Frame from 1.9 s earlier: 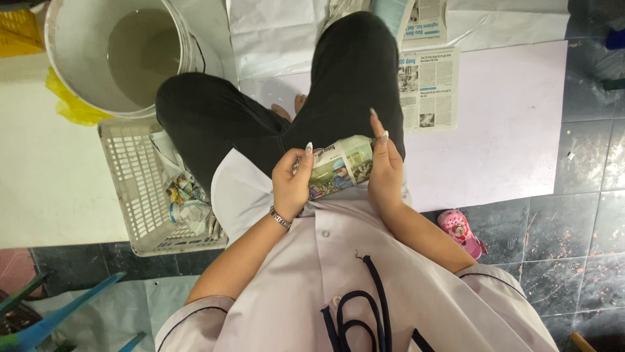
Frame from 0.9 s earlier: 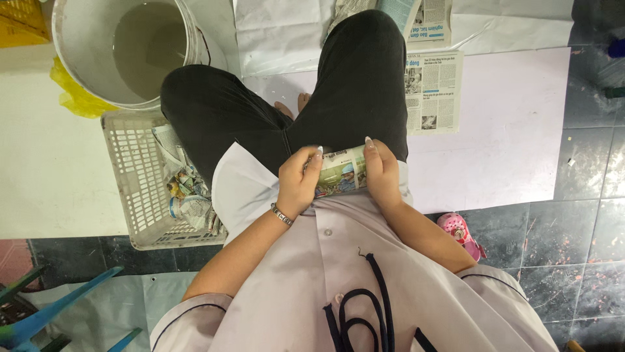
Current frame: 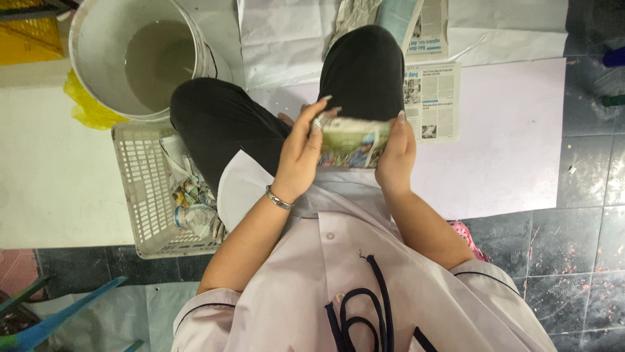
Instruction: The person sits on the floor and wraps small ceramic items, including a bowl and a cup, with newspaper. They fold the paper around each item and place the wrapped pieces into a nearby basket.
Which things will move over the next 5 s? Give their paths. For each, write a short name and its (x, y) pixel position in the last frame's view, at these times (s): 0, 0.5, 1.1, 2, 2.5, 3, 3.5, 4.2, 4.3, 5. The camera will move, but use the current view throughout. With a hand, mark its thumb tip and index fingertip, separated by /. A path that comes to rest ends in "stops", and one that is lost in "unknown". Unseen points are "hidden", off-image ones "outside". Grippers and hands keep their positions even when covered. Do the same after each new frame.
newspaper-wrapped bundle with green photo: (352, 144) (324, 156) (339, 156) (211, 216) (146, 247) (94, 248) (163, 217) (171, 215) (185, 222) (185, 222)
left hand: (319, 131)/(323, 107) (302, 147)/(307, 98) (290, 130)/(310, 123) (239, 155)/(264, 150) (221, 171)/(241, 167) (154, 230)/(170, 221) (201, 184)/(208, 192) (204, 189)/(210, 195) (205, 194)/(214, 199) (203, 203)/(186, 205)
right hand: (401, 121)/(385, 129) (357, 140)/(336, 143) (401, 130)/(378, 132) (320, 135)/(291, 137) (274, 159)/(261, 144) (308, 134)/(310, 103) (326, 131)/(327, 102) (316, 141)/(311, 119) (316, 143)/(311, 120) (339, 113)/(336, 88)

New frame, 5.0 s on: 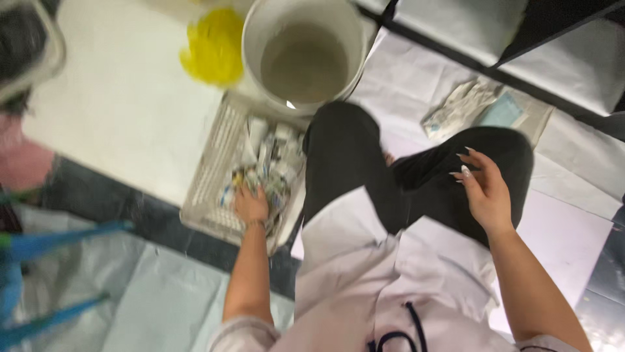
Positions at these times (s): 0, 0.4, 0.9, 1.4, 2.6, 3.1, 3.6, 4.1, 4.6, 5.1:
crumpled newspaper sheet with blue logo: hidden outside outside outside outside (536, 136) (404, 149) (351, 170) (377, 179) (372, 188)
left hand: (261, 186)/(243, 181) (340, 167)/(334, 142) (356, 169)/(361, 145) (352, 168)/(355, 150) (364, 162)/(360, 156) (364, 139)/(420, 141) (352, 177)/(357, 173) (314, 187)/(316, 175) (333, 188)/(337, 182) (329, 191)/(332, 187)
right hand: (461, 172)/(469, 151) (468, 167)/(477, 147) (459, 170)/(468, 157) (588, 126)/(624, 109) outside (567, 138)/(553, 125) (600, 49)/outside outside outside outside

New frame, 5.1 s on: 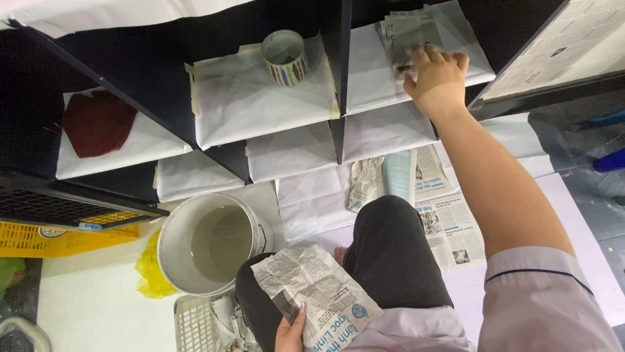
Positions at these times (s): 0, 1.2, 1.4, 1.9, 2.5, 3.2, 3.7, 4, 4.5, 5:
crumpled newspaper sheet with blue logo: (314, 295) (276, 206) (265, 168) (285, 164) (289, 150) stops
folded newspaper sheet with blue headlines: (412, 42) (484, 77) (438, 174) (395, 217) (388, 209) (367, 191) (376, 214) (378, 225) (363, 230) (366, 231)
left hand: (302, 310)/(306, 302) (253, 216)/(255, 208) (256, 186)/(266, 186) (277, 179)/(272, 190) (294, 183)/(288, 186) (346, 236)/(330, 217) (357, 253)/(363, 251) (365, 257)/(374, 256) (357, 267)/(365, 263) (359, 262)/(365, 257)
right hand: (406, 77)/(419, 54) (540, 111)/(532, 101) (495, 182)/(481, 176) (450, 219)/(440, 216) (442, 220)/(437, 216) (424, 201)/(413, 197) (428, 208)/(416, 205) (421, 231)/(418, 193) (425, 256)/(396, 203) (406, 234)/(396, 221)

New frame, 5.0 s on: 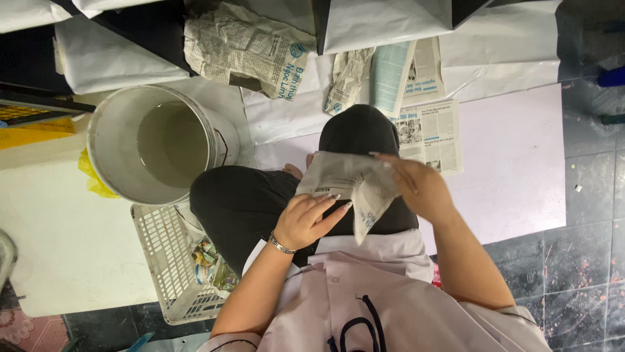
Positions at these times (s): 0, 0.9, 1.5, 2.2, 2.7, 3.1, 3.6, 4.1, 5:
crumpled newspaper sheet with blue logo: (247, 52) (247, 52) (247, 52) (280, 77) (339, 131) (316, 169) (296, 151) (292, 144) (312, 204)
folded newspaper sheet with blue headlines: (353, 188) (373, 166) (390, 132) (443, 179) (510, 217) (406, 196) (355, 174) (349, 170) (367, 229)
left hand: (335, 209)/(344, 207) (333, 241)/(351, 234) (265, 113)/(253, 119) (291, 132)/(293, 129) (303, 166)/(314, 153) (317, 193)/(315, 185) (310, 198)/(313, 189) (314, 194)/(313, 196) (341, 244)/(340, 241)
right hand: (394, 176)/(384, 158) (426, 113)/(425, 115) (454, 145)/(440, 137) (520, 193)/(511, 177) (539, 182)/(534, 169) (438, 126)/(434, 115) (378, 112)/(382, 109) (372, 107)/(383, 100) outside

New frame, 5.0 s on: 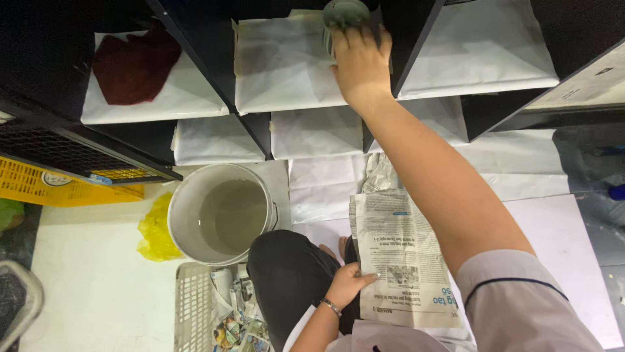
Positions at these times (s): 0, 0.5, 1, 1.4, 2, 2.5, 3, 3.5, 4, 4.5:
crumpled newspaper sheet with blue logo: (354, 230) (349, 198) (354, 194) (375, 175) stops
folded newspaper sheet with blue headlines: (402, 259) (400, 231) (409, 209) (403, 208) (404, 212) (421, 222) (428, 217) (422, 219) (422, 217) (430, 216)
striped ceramic cup: (347, 27) (357, 159) (413, 216) (402, 218) (399, 223) (402, 235) (411, 227) stops
left hand: (375, 277)/(374, 274) (363, 238)/(358, 250) (351, 227)/(344, 240) (373, 198)/(358, 188) (371, 218)/(370, 200) (381, 225)/(394, 223) (402, 254)/(406, 225) (405, 250)/(399, 219) (406, 243)/(401, 217) (406, 245)/(402, 223)
right hand: (333, 61)/(336, 28) (376, 189)/(367, 186) (432, 236)/(423, 235) (424, 236)/(413, 235) (416, 245)/(410, 242) (420, 251)/(414, 252) (436, 238)/(437, 221) (436, 181)/(419, 175) (437, 187)/(436, 183) (464, 215)/(452, 179)

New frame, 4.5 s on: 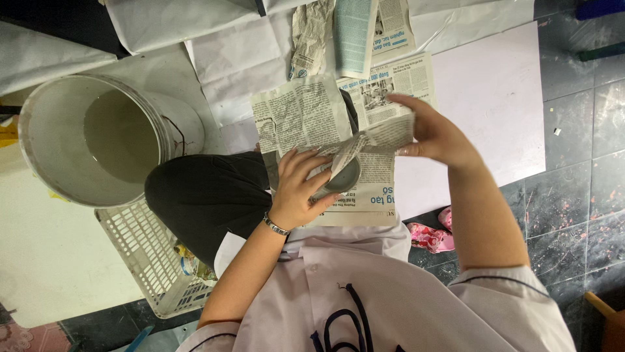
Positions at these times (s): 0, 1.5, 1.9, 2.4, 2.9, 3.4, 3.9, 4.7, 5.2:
folded newspaper sheet with blue headlines: (359, 164) (352, 170) (358, 168) (351, 152) (343, 141) (343, 126) stops
striped ceramic cup: (340, 173) (338, 175) (334, 172) (337, 172) (344, 178) (336, 178) (333, 163) (342, 173) (334, 168)
left hand: (337, 197)/(331, 173) (340, 199)/(332, 169) (340, 198)/(317, 152) (346, 209)/(346, 166) (349, 201)/(328, 195) (334, 199)/(323, 181) (317, 208)/(310, 176) (332, 194)/(343, 162) (339, 187)/(335, 140)
right hand: (398, 157)/(386, 111) (366, 153)/(356, 138) (371, 141)/(367, 121) (368, 113)/(366, 91) (364, 95)/(366, 63) (340, 211)/(340, 170) (342, 193)/(341, 151) (347, 198)/(340, 149) (347, 213)/(340, 160)

